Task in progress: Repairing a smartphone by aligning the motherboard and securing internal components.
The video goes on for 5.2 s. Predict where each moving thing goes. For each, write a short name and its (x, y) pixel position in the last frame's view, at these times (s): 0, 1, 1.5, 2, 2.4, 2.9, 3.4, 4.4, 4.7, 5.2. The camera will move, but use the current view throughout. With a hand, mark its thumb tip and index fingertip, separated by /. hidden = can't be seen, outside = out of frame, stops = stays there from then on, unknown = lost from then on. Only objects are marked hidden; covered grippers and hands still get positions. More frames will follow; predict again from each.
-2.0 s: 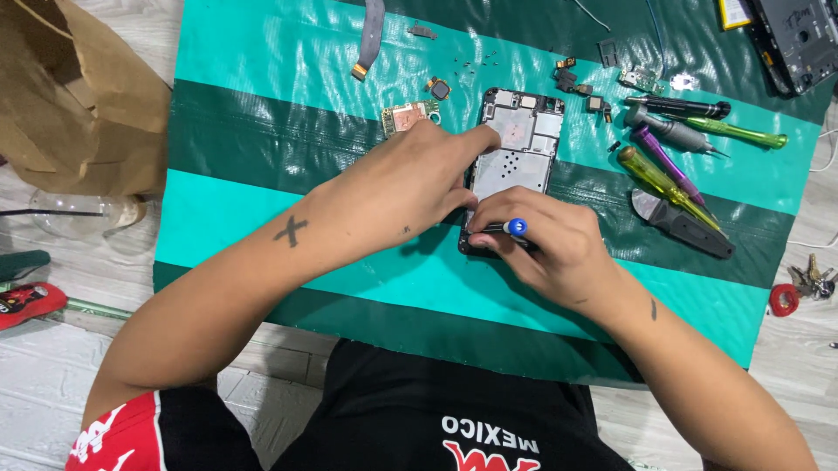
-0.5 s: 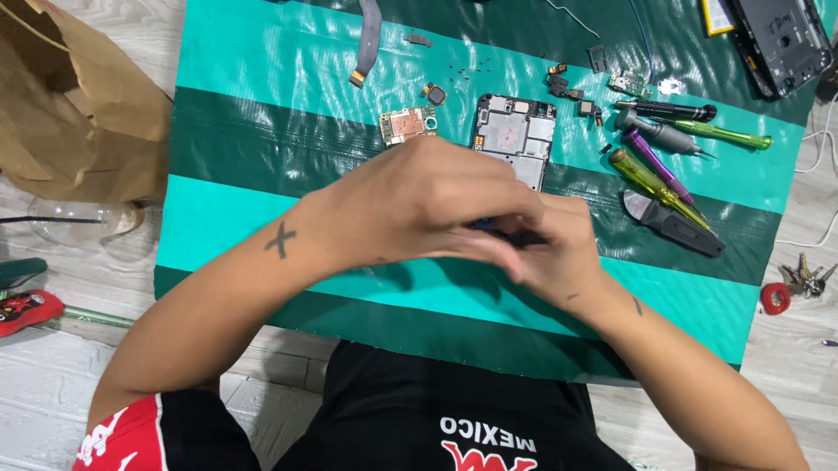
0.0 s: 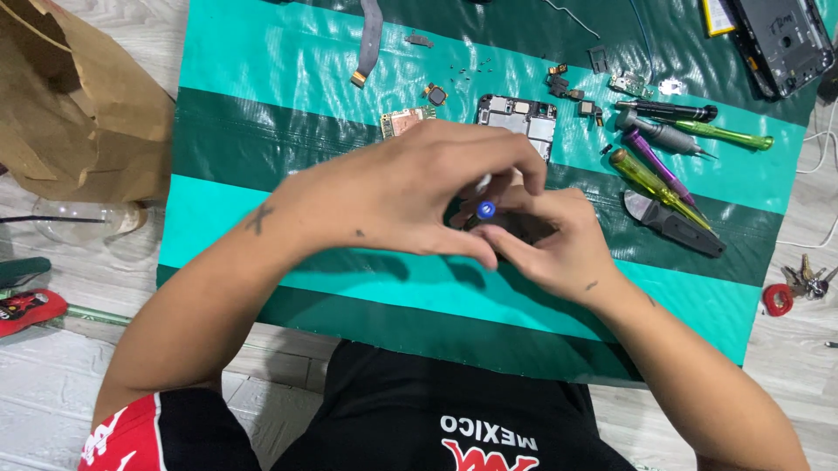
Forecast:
black precision screwdriver with blue cap: (481, 213) (700, 134) (738, 140) (709, 145) (576, 220) (586, 198) (519, 246) (499, 244) (510, 240) (622, 204)
small black speaker module: hidden (479, 247) (479, 247) (479, 247) (479, 247) (479, 247) (479, 247) (485, 253) (492, 249) (566, 220)
left hand: (501, 267)/(518, 194) (485, 196)/(484, 190) (527, 226)/(515, 224) (485, 97)/(480, 95) (472, 68)/(463, 66) (508, 30)/(504, 32) (463, 272)/(461, 225) (462, 255)/(465, 219) (467, 258)/(474, 215) (467, 255)/(477, 209)
right hand: (479, 230)/(481, 224) (702, 121)/(655, 153) (737, 129)/(671, 152) (713, 134)/(650, 152) (554, 226)/(551, 208) (564, 206)/(563, 185) (497, 269)/(503, 244) (488, 269)/(478, 235) (494, 261)/(483, 230) (576, 232)/(573, 202)

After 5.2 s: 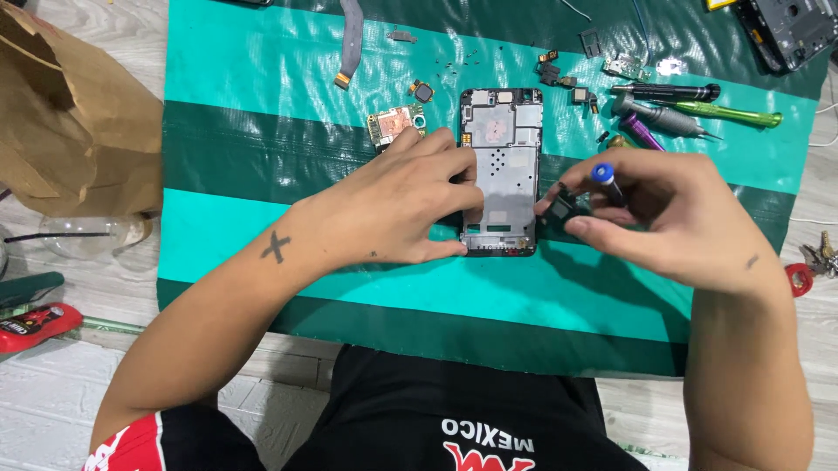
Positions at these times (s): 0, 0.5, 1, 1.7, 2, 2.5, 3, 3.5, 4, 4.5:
black precision screwdriver with blue cap: (615, 195) (610, 208) (583, 200) (604, 208) (559, 237) (588, 227) (622, 196) (631, 289) (588, 290) (567, 290)
small black speaker module: (560, 213) (569, 230) (523, 190) (516, 186) (473, 59) (514, 5) stops
left hand: (460, 253)/(468, 207) (463, 266)/(457, 239) (507, 201)/(522, 158) (499, 186)/(506, 176) (453, 64)/(460, 46) outside (510, 271)/(507, 250) (505, 276)/(514, 248) (512, 275)/(510, 247) (511, 277)/(503, 249)
right hand: (569, 226)/(565, 195) (586, 249)/(565, 215) (523, 206)/(528, 167) (548, 188)/(550, 176) (538, 230)/(520, 212) (564, 216)/(555, 188) (604, 203)/(588, 184) (612, 289)/(610, 284) (573, 290)/(572, 286) (552, 289)/(552, 286)

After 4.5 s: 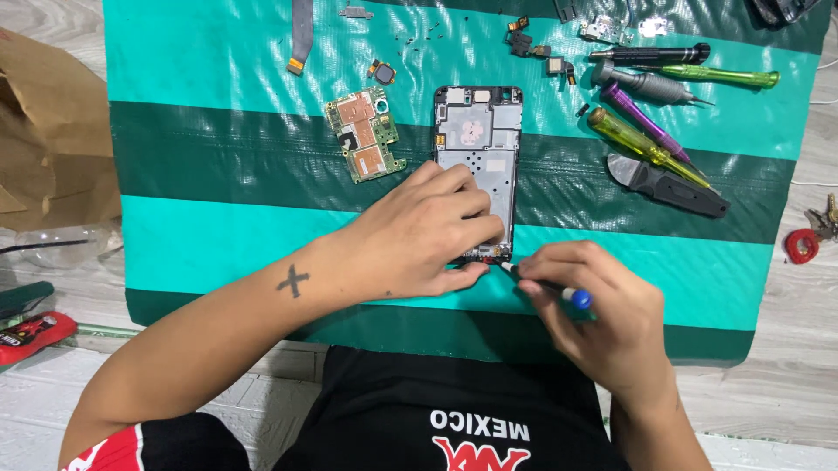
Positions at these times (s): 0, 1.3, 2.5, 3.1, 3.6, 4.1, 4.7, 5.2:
black precision screwdriver with blue cap: (540, 281) (556, 269) (562, 268) (583, 271) (573, 271) (574, 269) (569, 230) (567, 215)
tiny red rubber piece: (488, 260) (489, 244) outside hidden hidden hidden hidden hidden
left hand: (485, 268)/(474, 239) (489, 248)/(486, 241) outside (479, 216)/(473, 205) (485, 271)/(483, 233) stops
right hand: (524, 281)/(524, 277) (544, 270)/(539, 265) (548, 273)/(545, 262) (578, 268)/(587, 267) (569, 271)/(577, 269) (571, 265)/(578, 268) (562, 218)/(562, 231) (569, 200)/(567, 211)

